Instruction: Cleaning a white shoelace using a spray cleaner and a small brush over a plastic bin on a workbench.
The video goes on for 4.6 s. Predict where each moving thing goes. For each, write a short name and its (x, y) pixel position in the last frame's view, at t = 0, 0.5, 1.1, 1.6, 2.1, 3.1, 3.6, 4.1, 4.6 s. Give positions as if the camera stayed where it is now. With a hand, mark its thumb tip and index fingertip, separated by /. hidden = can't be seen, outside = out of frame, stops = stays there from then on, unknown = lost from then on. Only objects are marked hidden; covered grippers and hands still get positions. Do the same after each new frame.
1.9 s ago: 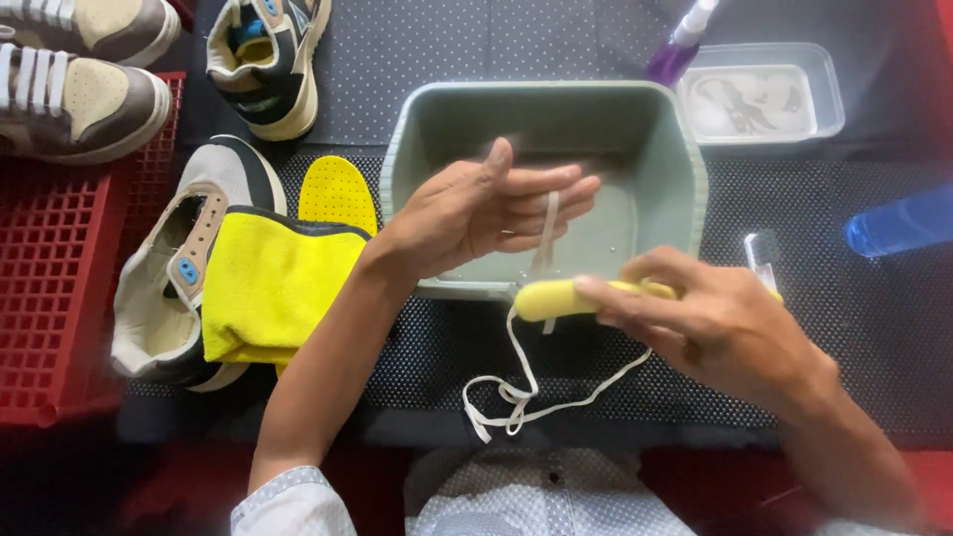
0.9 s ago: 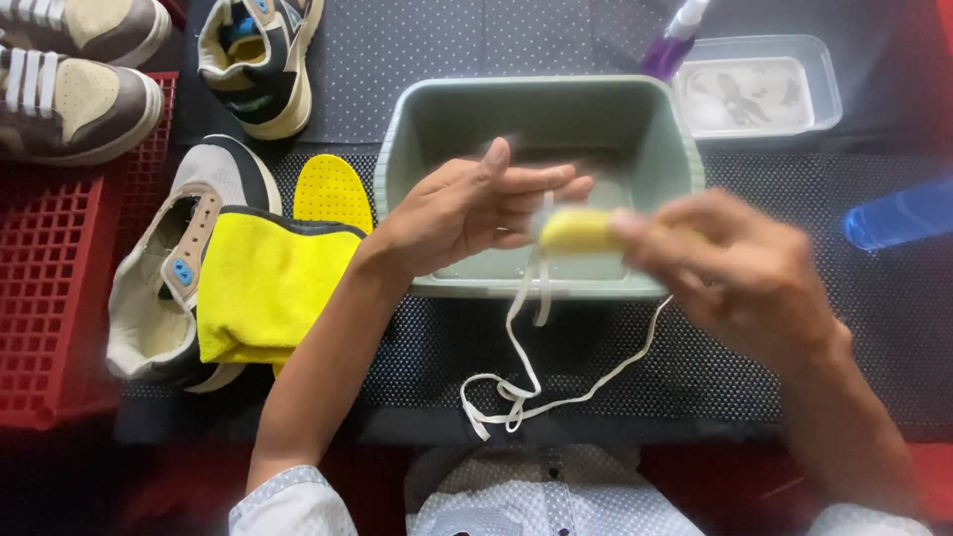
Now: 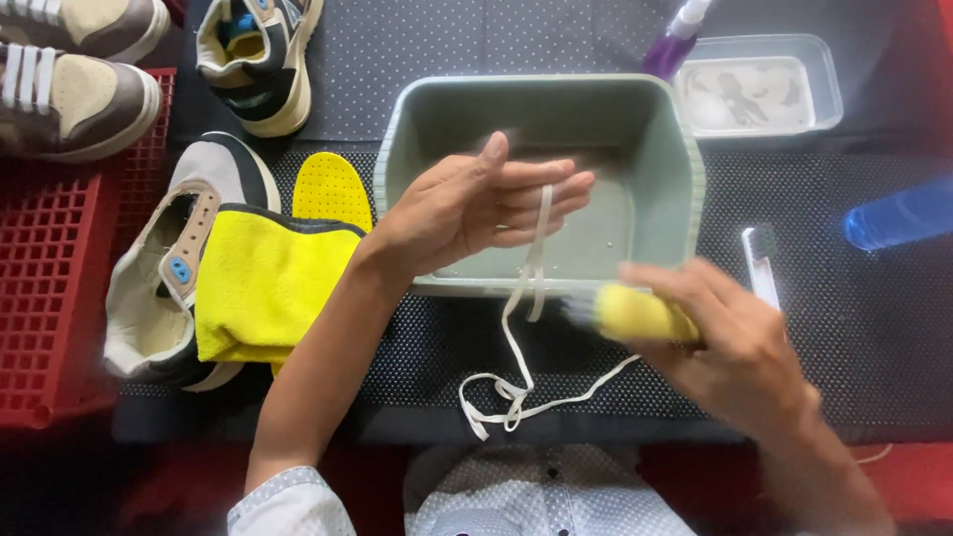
yellow scrub brush: (658, 317) (579, 364) (584, 387) (606, 223) (624, 202) (612, 181) (602, 179) (603, 166) (621, 212)
white shoelace: (517, 351) (510, 315) (510, 328) (512, 343) (510, 343) (515, 339) (517, 318) (502, 323) (515, 325)
left hand: (504, 146)/(576, 167) (504, 144)/(578, 169) (512, 152)/(580, 176) (514, 156)/(575, 169) (506, 152)/(559, 188) (501, 137)/(552, 161) (499, 129)/(546, 153) (495, 113)/(541, 138) (484, 108)/(534, 123)
right hand: (618, 333)/(626, 278) (596, 371)/(526, 318) (608, 397)/(543, 370) (617, 261)/(606, 205) (602, 236)/(591, 190) (593, 210)/(577, 161) (602, 207)/(585, 160) (602, 206)/(589, 162) (617, 249)/(590, 222)

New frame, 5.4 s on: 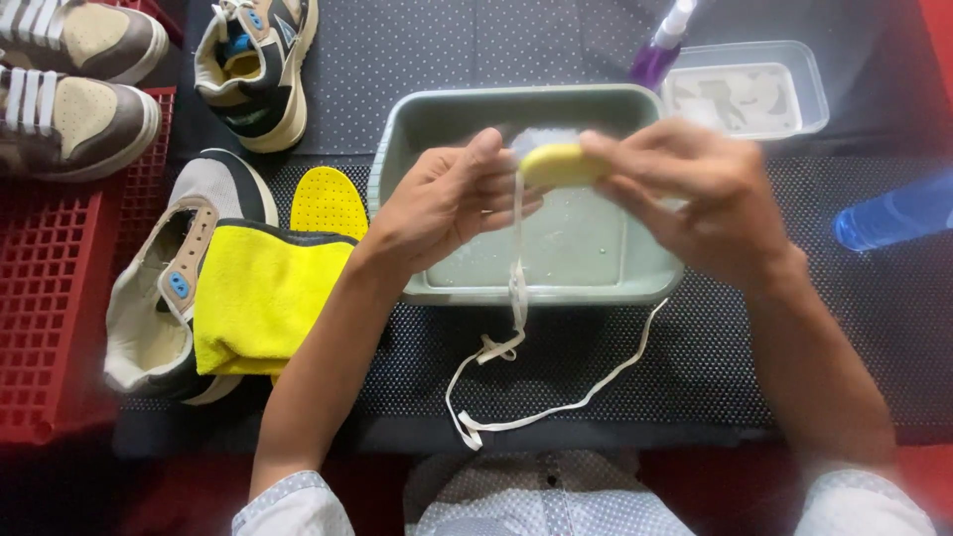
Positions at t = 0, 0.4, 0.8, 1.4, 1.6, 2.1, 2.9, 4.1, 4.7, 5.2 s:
yellow scrub brush: (593, 167) (592, 194) (593, 247) (600, 241) (597, 179) (617, 175) (592, 264) (578, 262) (609, 203) (588, 275)
white shoelace: (518, 331) (521, 330) (521, 327) (521, 326) (522, 328) (523, 327) (521, 327) (530, 331) (537, 323) (520, 332)
right hand: (599, 195)/(587, 152) (614, 217)/(596, 180) (608, 262)/(566, 229) (626, 252)/(591, 222) (611, 202)/(593, 153) (619, 202)/(601, 152) (609, 280)/(563, 251) (591, 277)/(552, 248) (625, 233)/(599, 189) (617, 289)/(588, 256)

